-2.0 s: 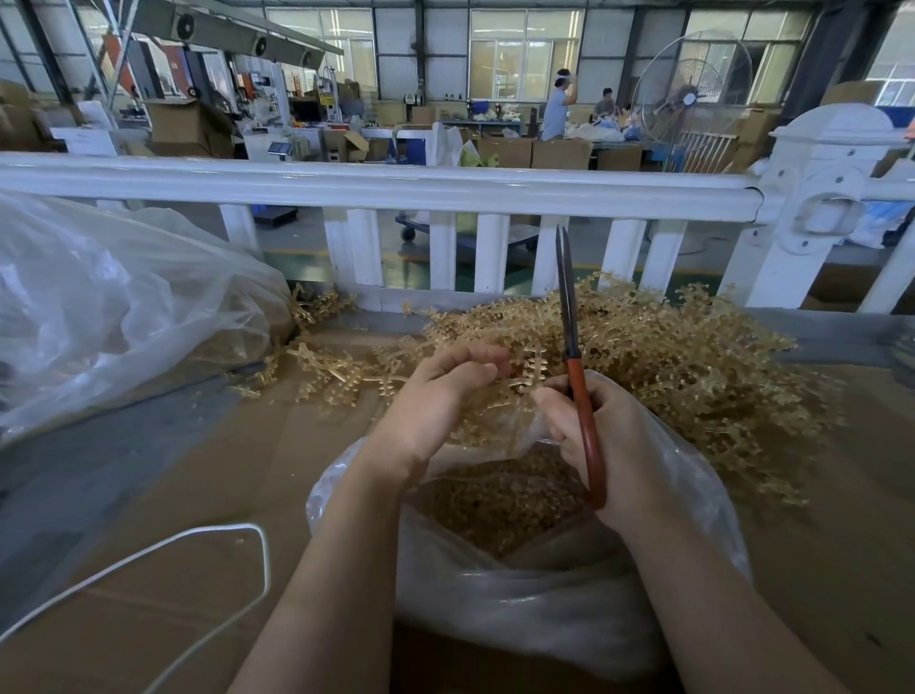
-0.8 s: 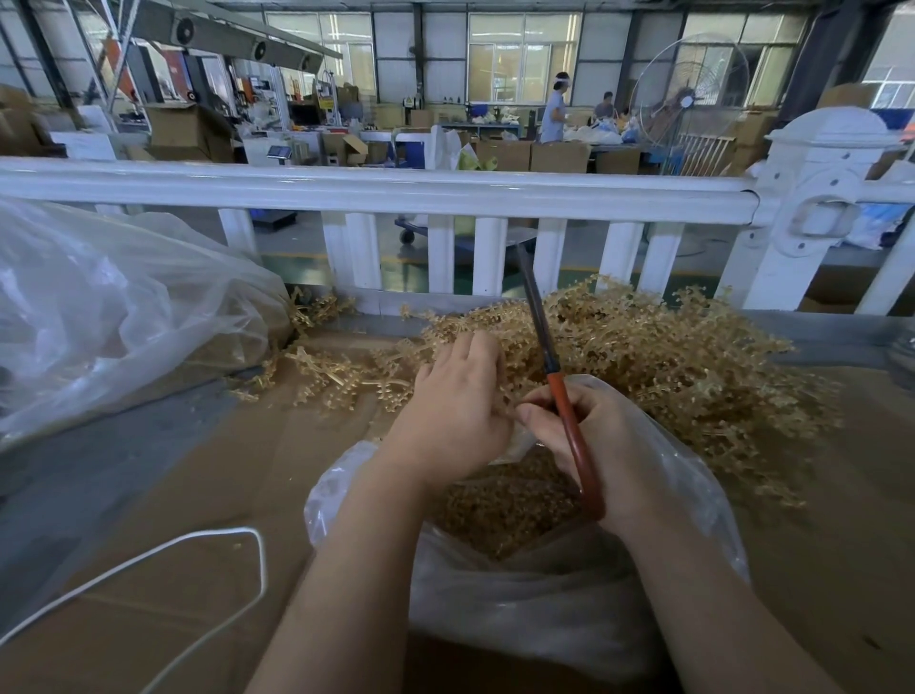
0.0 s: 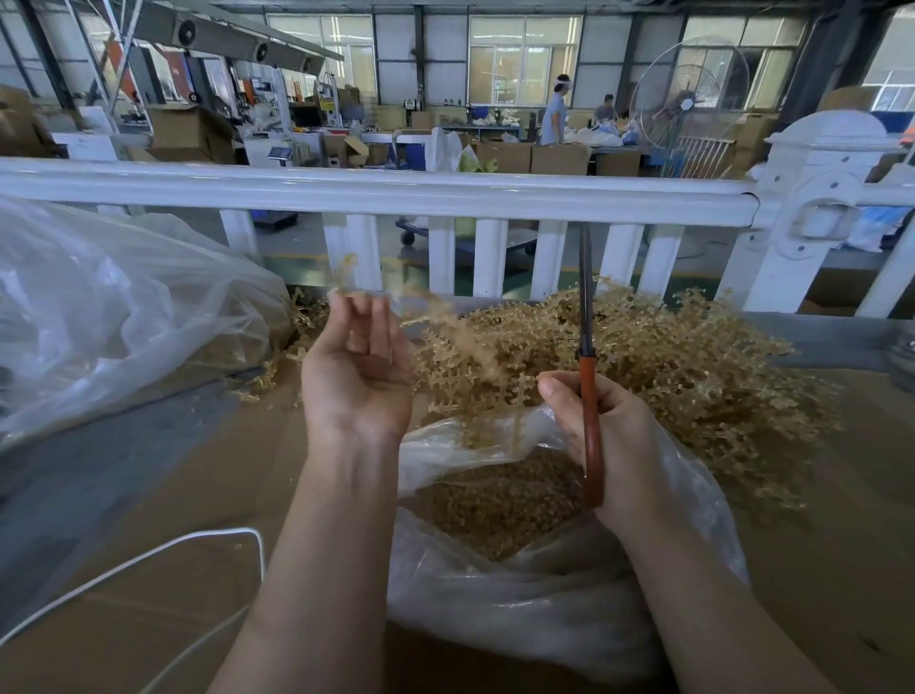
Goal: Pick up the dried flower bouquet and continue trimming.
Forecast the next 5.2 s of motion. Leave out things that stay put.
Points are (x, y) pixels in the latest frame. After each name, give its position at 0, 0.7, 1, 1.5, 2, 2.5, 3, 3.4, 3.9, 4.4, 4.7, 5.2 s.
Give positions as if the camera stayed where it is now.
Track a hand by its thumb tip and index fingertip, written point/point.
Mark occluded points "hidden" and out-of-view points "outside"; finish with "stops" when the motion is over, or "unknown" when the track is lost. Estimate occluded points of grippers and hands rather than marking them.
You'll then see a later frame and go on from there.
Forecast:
red-handled scissors: (588, 358) (542, 371) (534, 386) (524, 392) (525, 392) (523, 391) (524, 390) (526, 393) (524, 391) (524, 392) (547, 376) (556, 372)
golden dried flower sprig: (436, 329) (425, 355) (455, 347) (462, 348) (464, 348) (462, 348) (464, 349) (469, 360) (470, 362) (474, 364) (500, 398) (511, 406)
left hand: (349, 289)/(362, 292) (444, 332)/(448, 344) (466, 348)/(460, 327) (474, 357)/(479, 339) (473, 354)/(476, 331) (470, 354)/(470, 331) (468, 355)/(465, 331) (482, 367)/(487, 351) (481, 369)/(483, 349) (479, 371)/(476, 349) (518, 390)/(511, 373) (525, 401)/(524, 386)
right hand: (546, 383)/(540, 380) (507, 401)/(527, 415) (494, 414)/(527, 407) (490, 426)/(539, 421) (493, 425)/(544, 435) (493, 424)/(548, 435) (492, 422)/(545, 433) (492, 421)/(547, 425) (496, 415)/(554, 434) (492, 424)/(536, 435) (518, 399)/(532, 428) (527, 397)/(531, 413)

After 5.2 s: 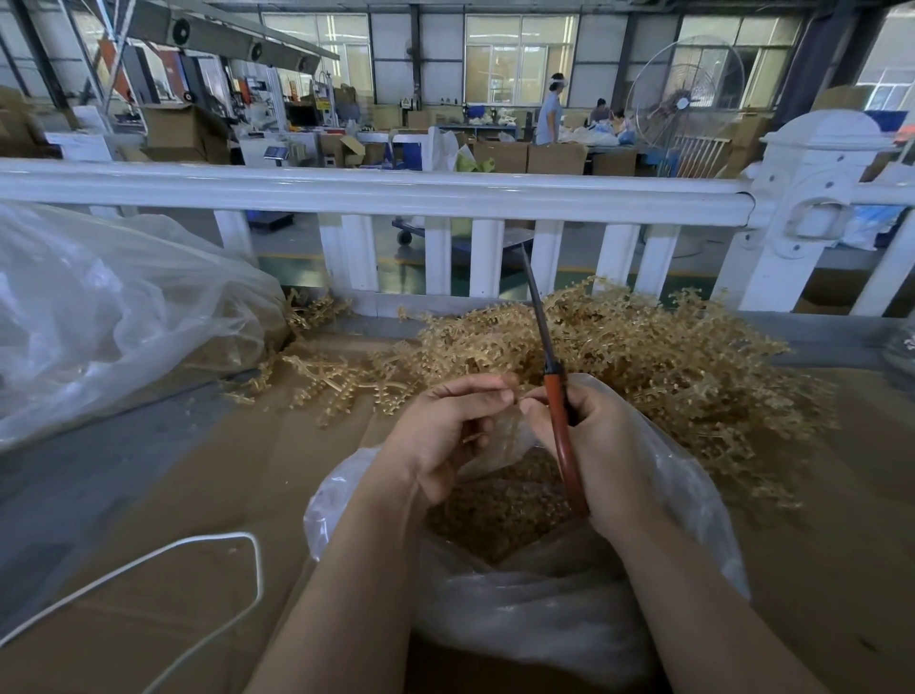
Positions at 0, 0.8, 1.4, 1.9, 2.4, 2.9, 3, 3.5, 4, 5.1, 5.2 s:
red-handled scissors: (553, 372) (537, 377) (529, 391) stops
golden dried flower sprig: (508, 406) (493, 378) (458, 357) (458, 356) (452, 354) (448, 355) (445, 352) (441, 347) (463, 363) (473, 366) (473, 367)
left hand: (522, 402)/(520, 387) (495, 374)/(500, 373) (465, 358)/(476, 358) (466, 351)/(473, 362) (464, 361)/(472, 355) (471, 364)/(470, 357) (470, 364)/(466, 354) (465, 359)/(464, 346) (465, 353)/(466, 335) (480, 371)/(491, 361) (484, 373)/(492, 364)
right hand: (524, 397)/(528, 413) (522, 396)/(527, 414) (497, 418)/(546, 416) (499, 418)/(551, 416) (499, 423)/(548, 412) (499, 423)/(552, 415) (500, 423)/(553, 419) (495, 420)/(555, 430) (500, 418)/(558, 439) (496, 423)/(547, 419) (496, 424)/(547, 420)

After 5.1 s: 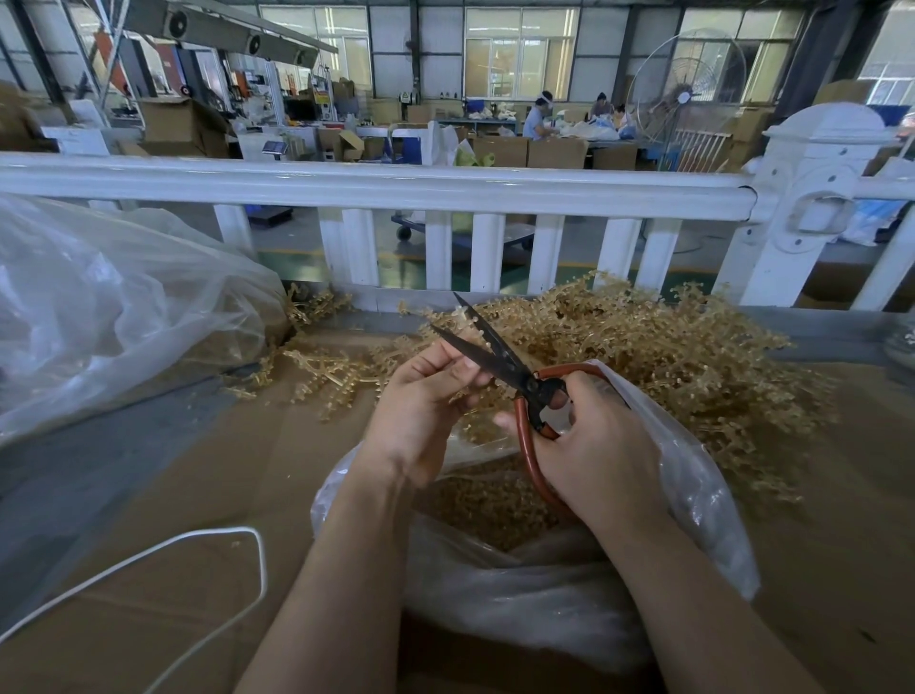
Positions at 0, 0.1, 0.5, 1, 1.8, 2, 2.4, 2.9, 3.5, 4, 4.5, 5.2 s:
red-handled scissors: (532, 386) (532, 387) (532, 388) (533, 390) (533, 391) (535, 391) (535, 388) (536, 390) (534, 387) (535, 390) (534, 389) (575, 373)
left hand: (482, 365)/(493, 356) (486, 367)/(494, 358) (485, 370)/(493, 363) (472, 356)/(479, 353) (474, 360)/(487, 361) (476, 358)/(490, 359) (480, 365)/(493, 363) (478, 353)/(486, 355) (480, 363)/(487, 370) (474, 357)/(486, 363) (470, 354)/(476, 359) (438, 341)/(448, 335)
right hand: (498, 418)/(549, 414) (499, 419)/(549, 414) (498, 416)/(559, 425) (498, 420)/(555, 430) (506, 421)/(558, 433) (505, 419)/(556, 430) (501, 420)/(559, 429) (500, 419)/(561, 433) (502, 416)/(553, 417) (512, 414)/(565, 433) (502, 415)/(557, 426) (536, 383)/(562, 414)

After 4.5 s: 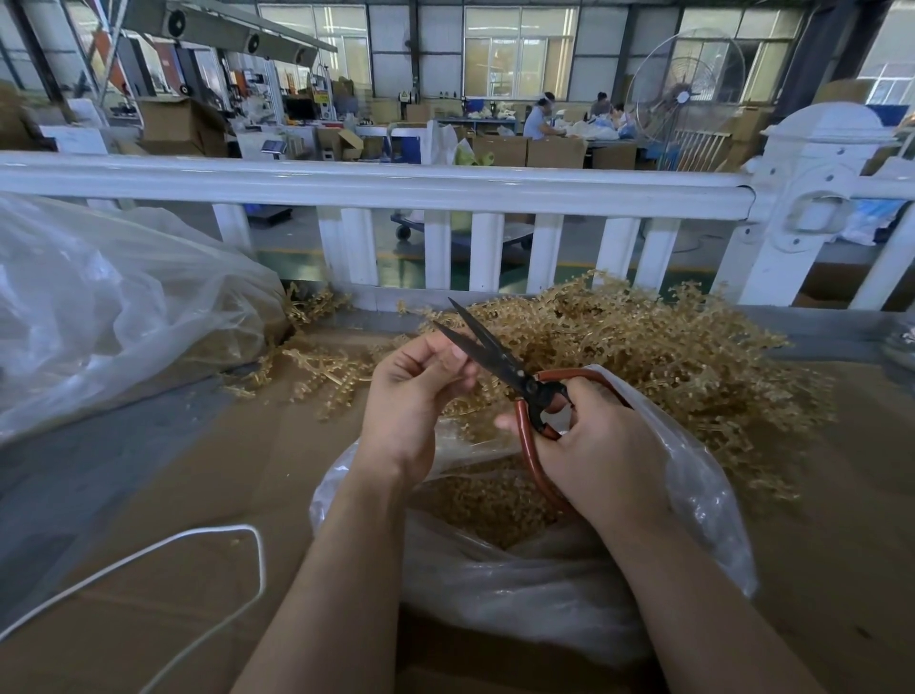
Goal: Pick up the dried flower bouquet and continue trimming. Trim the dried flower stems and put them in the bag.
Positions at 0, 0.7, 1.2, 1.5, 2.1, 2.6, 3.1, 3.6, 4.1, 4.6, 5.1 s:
red-handled scissors: (532, 388) (573, 372) (576, 358) (563, 363) (547, 371) (563, 358) (599, 347) (614, 348) (610, 350) (571, 358) (587, 353)
golden dried flower sprig: (470, 361) (482, 372) (477, 388) (479, 394) (497, 418) (515, 434) (509, 387) (516, 372) (516, 371) (495, 396) (490, 394)
left hand: (469, 353)/(474, 358) (437, 340)/(446, 334) (426, 358)/(426, 342) (421, 366)/(420, 353) (454, 374)/(456, 376) (477, 383)/(496, 418) (491, 345)/(494, 394) (482, 356)/(488, 357) (479, 351)/(488, 351) (508, 362)/(498, 357) (504, 383)/(466, 365)
right hand: (500, 414)/(555, 425) (534, 382)/(560, 413) (536, 377)/(538, 399) (529, 385)/(534, 422) (511, 394)/(514, 413) (515, 408)/(521, 380) (544, 398)/(536, 366) (561, 394)/(542, 365) (558, 401)/(539, 371) (536, 429)/(518, 396) (544, 381)/(525, 384)

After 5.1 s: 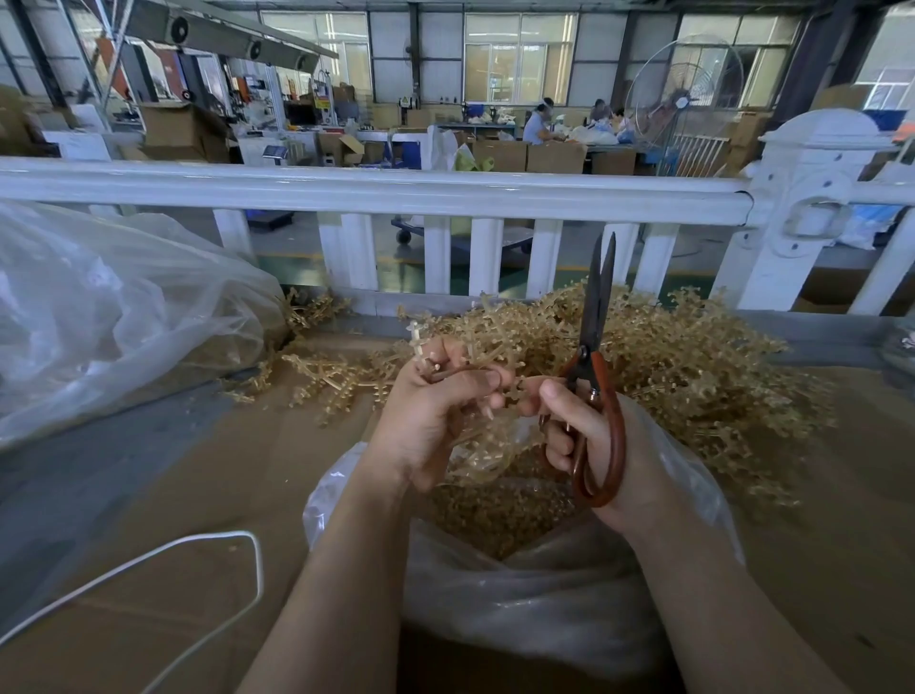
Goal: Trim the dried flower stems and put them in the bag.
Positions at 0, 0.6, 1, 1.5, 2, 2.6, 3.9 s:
red-handled scissors: (586, 359) (587, 359) (581, 358) (574, 356) (524, 384) stops
golden dried flower sprig: (489, 401) (503, 392) (509, 388) (490, 376) (432, 350) stops
left hand: (503, 390)/(465, 372) (525, 396)/(503, 366) (528, 402)/(517, 375) (507, 383)/(499, 385) (466, 348)/(467, 342) (470, 356)/(464, 346) (474, 349)/(468, 344)
right hand: (543, 387)/(524, 390) (522, 396)/(528, 393) (519, 400)/(533, 393) (520, 387)/(525, 390) (487, 422)/(527, 416) (480, 430)/(526, 422) (485, 427)/(538, 432)

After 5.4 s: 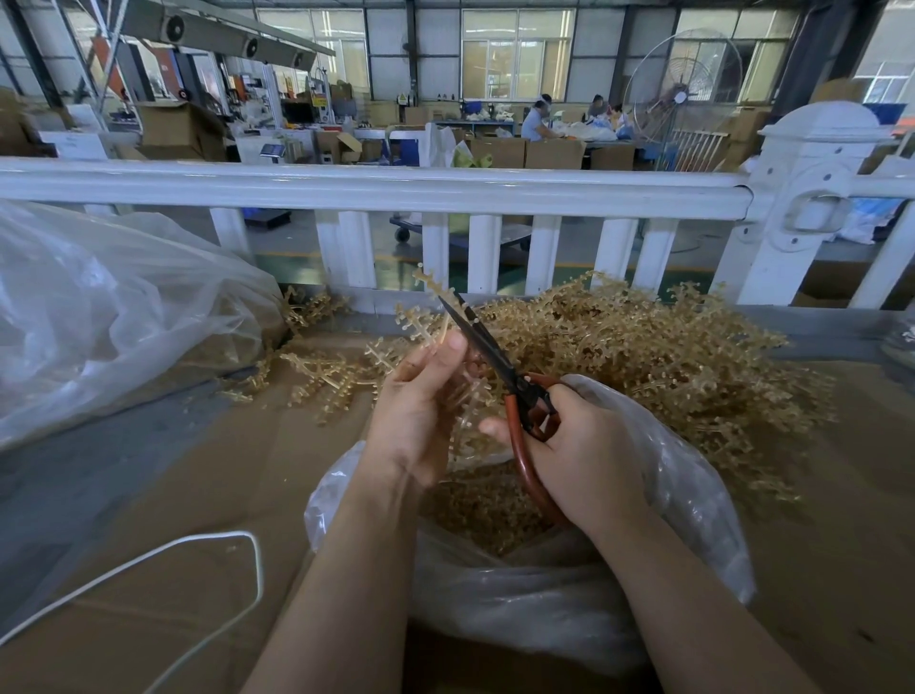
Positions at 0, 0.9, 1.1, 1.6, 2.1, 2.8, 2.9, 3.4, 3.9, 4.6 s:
red-handled scissors: (523, 389) (564, 359) (558, 360) (541, 371) (516, 385) stops
golden dried flower sprig: (440, 338) (513, 384) (510, 385) (458, 373) (439, 358) (440, 356) (441, 357) (442, 356) (439, 358) (452, 360)
left hand: (468, 341)/(474, 348) (521, 393)/(529, 375) (513, 368)/(502, 389) (476, 349)/(479, 346) (457, 346)/(461, 343) (456, 349)/(460, 345) (457, 348)/(460, 343) (467, 352)/(471, 349) (452, 341)/(464, 347) (476, 353)/(480, 363)
right hand: (484, 422)/(530, 428) (530, 385)/(531, 402) (527, 391)/(530, 407) (508, 392)/(534, 416) (485, 416)/(521, 410) (484, 421)/(530, 432) (485, 420)/(531, 434) (485, 416)/(538, 430) (482, 424)/(532, 438) (486, 415)/(539, 430)

